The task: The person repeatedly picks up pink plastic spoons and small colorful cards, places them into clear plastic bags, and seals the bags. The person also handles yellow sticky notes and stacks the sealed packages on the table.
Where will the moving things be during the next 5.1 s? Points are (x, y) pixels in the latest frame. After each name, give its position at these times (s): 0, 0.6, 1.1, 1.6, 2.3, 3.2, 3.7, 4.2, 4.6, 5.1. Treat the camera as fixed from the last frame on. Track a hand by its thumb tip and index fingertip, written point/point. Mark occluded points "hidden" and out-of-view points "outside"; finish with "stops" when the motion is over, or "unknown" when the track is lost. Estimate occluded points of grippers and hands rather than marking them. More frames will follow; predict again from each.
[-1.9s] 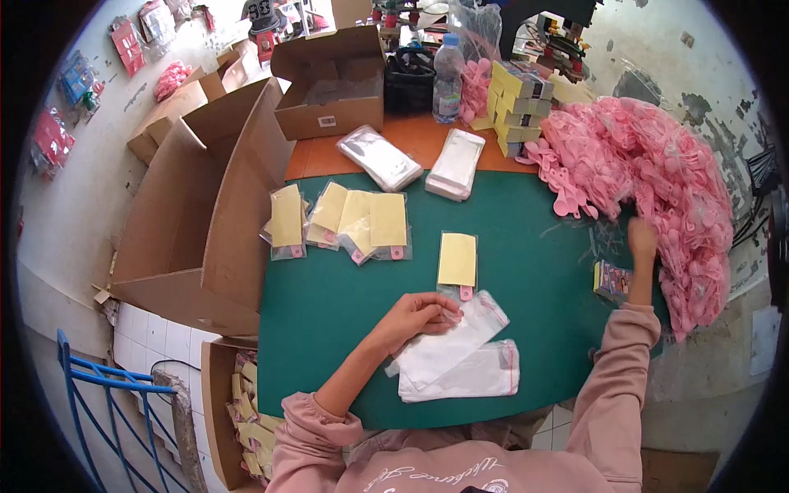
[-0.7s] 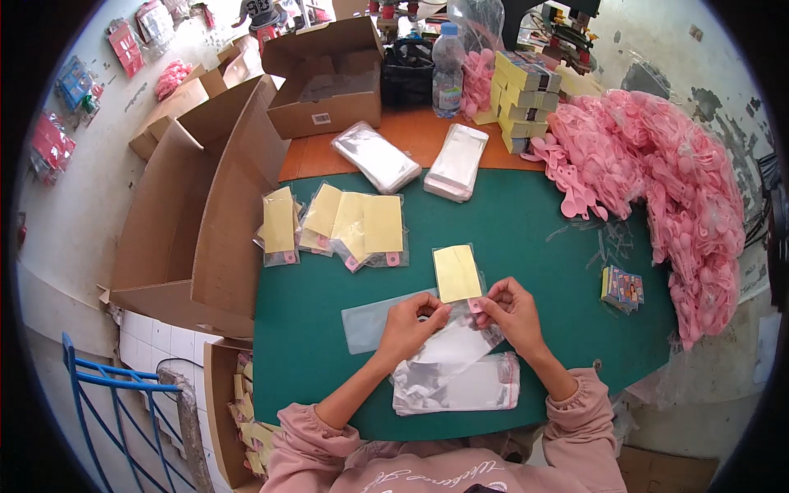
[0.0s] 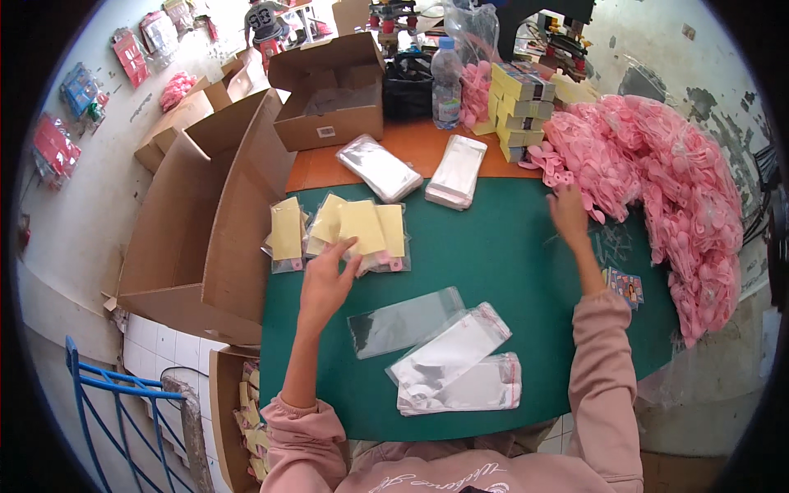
clear plastic bag: (406, 322) (426, 344) (432, 341) (430, 336) (444, 348) (437, 340) (430, 345) (439, 351) (443, 345) (455, 300)
pink plastic spoon: (561, 185) (561, 255) (493, 306) (486, 293) (445, 341) (422, 346) (424, 348) (427, 356) (442, 344) (457, 297)
colorful card with yellow back: hidden hidden hidden hidden (621, 295) (555, 274) (506, 285) (467, 332) (458, 326) (457, 287)
left hand: (358, 258)/(355, 237) (446, 318)/(445, 311) (445, 314)/(440, 308) (450, 307)/(450, 295) (465, 302)/(474, 316) (455, 296)/(467, 304) (462, 301)/(471, 308) (471, 318)/(473, 296) (454, 325)/(458, 294) (434, 289)/(419, 254)
right hand: (550, 197)/(556, 188) (568, 232)/(552, 234) (504, 282)/(511, 273) (513, 280)/(528, 270) (488, 321)/(477, 296) (569, 271)/(572, 263) (518, 281)/(522, 279) (475, 334)/(481, 322) (479, 321)/(480, 315) (485, 299)/(483, 294)

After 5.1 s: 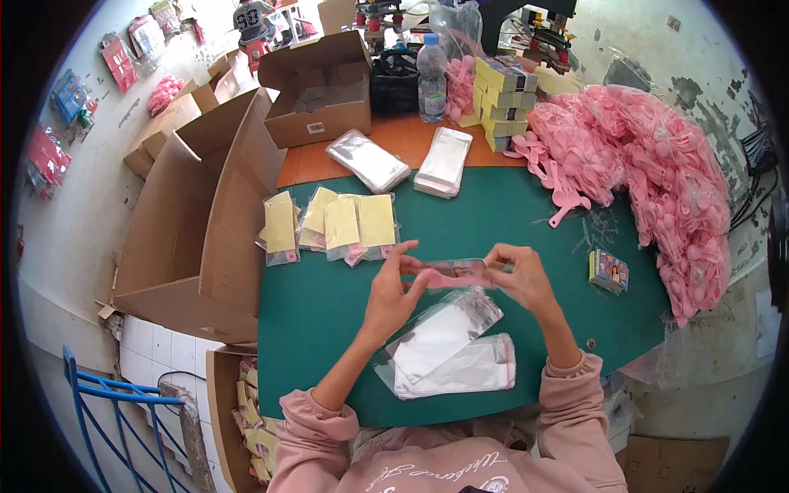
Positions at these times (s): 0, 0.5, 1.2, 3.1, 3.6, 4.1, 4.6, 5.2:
clear packet with yellow card and pink spoon: (341, 227) (341, 227) (341, 227) (341, 227) (341, 227) (342, 216) (323, 231) (318, 232)
clear plastic bag: (451, 274) (450, 259) (451, 259) (448, 274) (449, 272) (401, 252) (370, 260) (355, 266)
colorful card with yellow back: (451, 267) (446, 248) (447, 251) (448, 266) (448, 264) (399, 248) (368, 258) (353, 261)
pink plastic spoon: hidden hidden hidden hidden hidden (568, 195) (524, 208) (373, 219)
left hand: (429, 274)/(413, 241) (425, 292)/(420, 275) (427, 295)/(423, 275) (440, 302)/(432, 301) (437, 296)/(434, 280) (399, 252)/(383, 213) (352, 245)/(326, 208) (299, 233)/(294, 228)
right hand: (479, 282)/(477, 277) (457, 309)/(451, 283) (446, 309)/(450, 300) (467, 293)/(472, 291) (471, 288)/(471, 273) (557, 180)/(560, 179) (510, 200)/(508, 198) (368, 273)/(370, 210)

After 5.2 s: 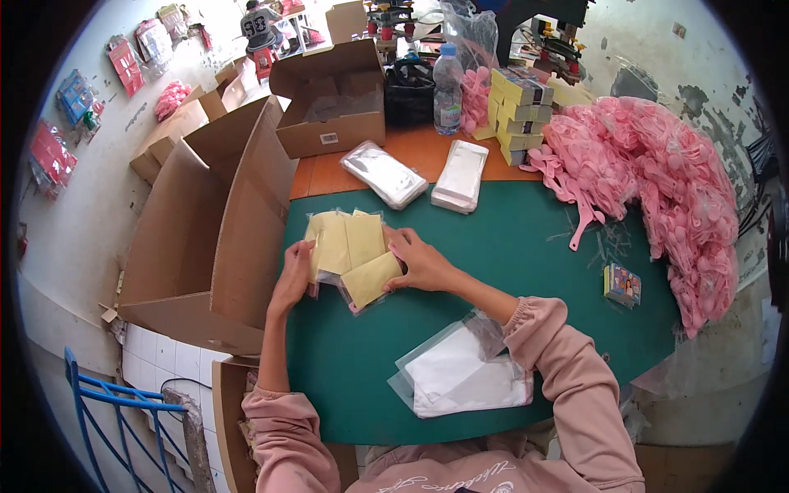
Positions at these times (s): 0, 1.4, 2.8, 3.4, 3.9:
pile of sealed yellow packets: (349, 250) (272, 444) hidden hidden hidden
clear plastic bag: (446, 357) (446, 357) (447, 335) (467, 331) (471, 327)
pink plastic spoon: (390, 234) (588, 288) (508, 296) (488, 308) (454, 350)
left hand: (313, 247)/(307, 242) (264, 461)/(258, 456) (459, 308)/(454, 299) (474, 306)/(476, 295) (490, 294)/(499, 308)
right hand: (384, 289)/(386, 225) (574, 258)/(561, 246) (526, 262)/(525, 258) (510, 277)/(515, 269) (583, 293)/(548, 285)

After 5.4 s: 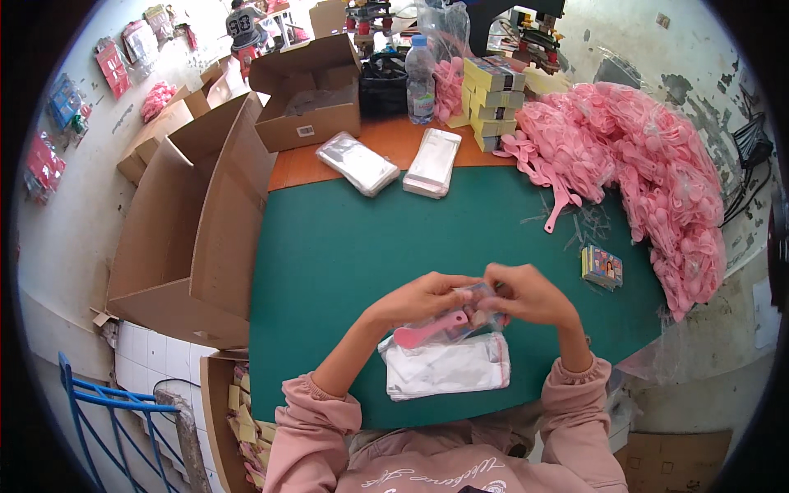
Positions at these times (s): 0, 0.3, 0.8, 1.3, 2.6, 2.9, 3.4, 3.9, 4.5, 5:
clear plastic bag: (444, 320) (448, 311) (459, 285) (445, 264) (436, 263) stops
pink plastic spoon: (429, 329) (436, 322) (453, 291) hidden hidden hidden (447, 289) (446, 284) (456, 287) (456, 289)
colorful card with yellow back: (469, 306) (460, 296) (448, 278) (439, 249) (433, 254) (432, 254) (435, 257) (431, 256) (439, 260) (435, 262)
left hand: (470, 294)/(478, 288) (450, 301)/(446, 259) (426, 297)/(435, 254) (436, 281)/(430, 261) (420, 299)/(410, 276) (419, 298)/(413, 281) (422, 298)/(413, 269) (424, 299)/(439, 293) (425, 307)/(423, 297) (429, 301)/(421, 298)
right hand: (487, 300)/(488, 287) (474, 290)/(469, 277) (474, 278)/(474, 274) (460, 288)/(457, 268) (436, 321)/(437, 308) (434, 316)/(435, 307) (454, 331)/(459, 322) (525, 275)/(529, 239) (464, 303)/(464, 293) (463, 286)/(469, 283)

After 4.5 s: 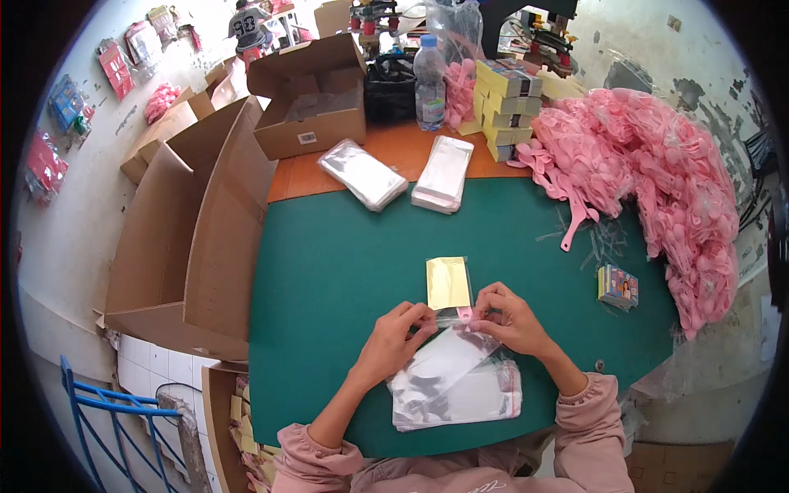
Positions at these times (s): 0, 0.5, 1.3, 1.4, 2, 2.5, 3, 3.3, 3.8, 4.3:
clear plastic bag: (449, 291) (444, 289) (441, 288) (442, 289) (384, 269) (379, 276) stops
pink plastic spoon: (465, 312) (465, 312) (462, 311) (463, 312) (409, 308) (366, 304) stops
colorful card with yellow back: (448, 282) (442, 284) (440, 281) (439, 281) (387, 262) (382, 268) stops
clear plastic bag: hidden hidden hidden hidden (443, 352) (446, 350) (445, 347) (440, 341) (446, 341) (441, 310)
pink plastic spoon: (576, 221) (576, 221) (576, 221) (576, 221) (577, 222) (596, 238) (568, 254) (512, 288) (482, 320) (468, 323)
left hand: (432, 331)/(430, 321) (436, 324)/(427, 320) (433, 319)/(432, 292) (433, 319)/(432, 292) (394, 302)/(387, 283) (457, 326)/(455, 305) (457, 316)/(449, 303) (460, 309)/(452, 298) (469, 311)/(469, 304) (435, 299)/(455, 295)
right hand: (473, 327)/(473, 316) (472, 308)/(478, 304) (470, 309)/(472, 283) (469, 309)/(469, 287) (567, 243)/(560, 230) (597, 226)/(599, 215) (591, 228)/(591, 223) (536, 256)/(535, 250) (499, 284)/(503, 260) (606, 219)/(604, 211)

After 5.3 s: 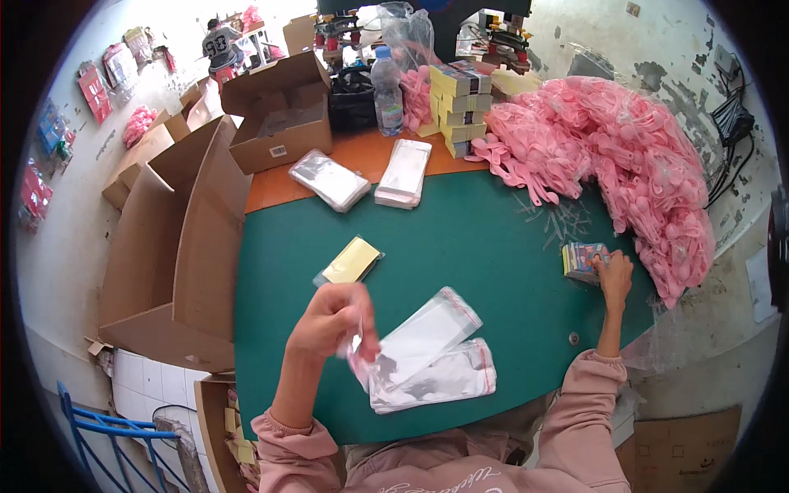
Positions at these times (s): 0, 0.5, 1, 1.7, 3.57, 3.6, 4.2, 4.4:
clear plastic bag: (359, 345) (404, 330) (410, 339) (414, 333) (409, 275) stops
pink plastic spoon: (360, 357) (401, 344) (395, 349) (397, 347) (414, 298) (415, 296) hidden hidden
colorful card with yellow back: (588, 259) (516, 265) (465, 297) (433, 312) (401, 264) stops
left hand: (350, 306)/(360, 326) (428, 300)/(434, 309) (431, 298)/(439, 306) (435, 309)/(424, 272) (412, 319)/(390, 280) (414, 320)/(391, 280) (405, 327)/(390, 287) (401, 326)/(380, 276)
right hand: (595, 260)/(607, 262) (540, 263)/(539, 252) (498, 284)/(492, 273) (447, 317)/(447, 303) (426, 322)/(417, 309) (426, 312)/(416, 299) (422, 314)/(414, 299) (413, 334)/(411, 323)

